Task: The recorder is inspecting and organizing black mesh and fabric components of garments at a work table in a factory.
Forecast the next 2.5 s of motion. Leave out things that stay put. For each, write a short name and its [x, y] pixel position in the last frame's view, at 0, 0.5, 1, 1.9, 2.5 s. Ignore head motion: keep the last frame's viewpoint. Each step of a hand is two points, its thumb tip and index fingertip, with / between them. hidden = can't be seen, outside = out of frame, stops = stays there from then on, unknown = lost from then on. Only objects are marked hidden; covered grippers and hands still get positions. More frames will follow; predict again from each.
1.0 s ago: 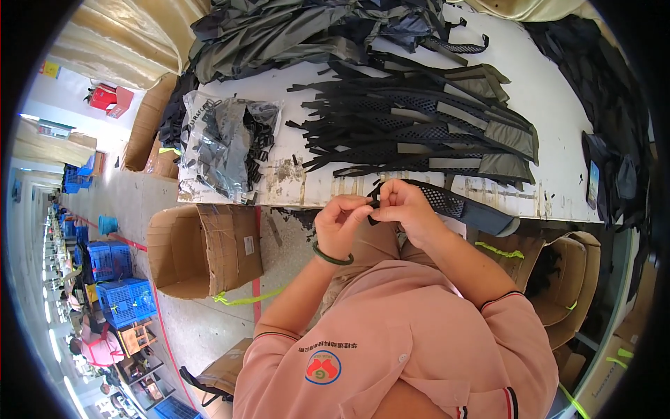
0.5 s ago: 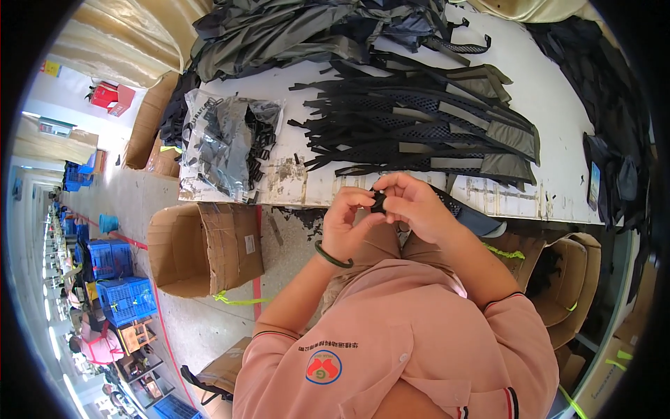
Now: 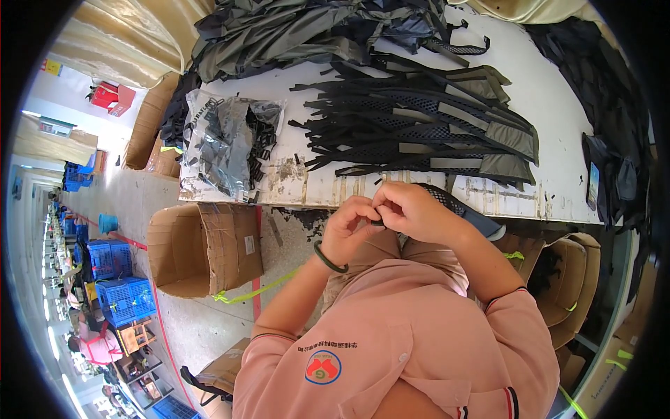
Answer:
black mesh strap with blue-gray end: [451, 203] [412, 239] stops
black mesh strap with olive-gray end: [440, 168] [437, 165] [448, 182] [446, 188] [448, 189]
left hand: [378, 230]/[377, 218] [337, 239]/[324, 224] [367, 197]/[368, 202] [351, 201]/[348, 191] [349, 191]/[345, 184]
right hand: [383, 212]/[381, 207] [444, 168]/[441, 155] [460, 190]/[460, 174] [375, 199]/[377, 201] [372, 195]/[368, 189]

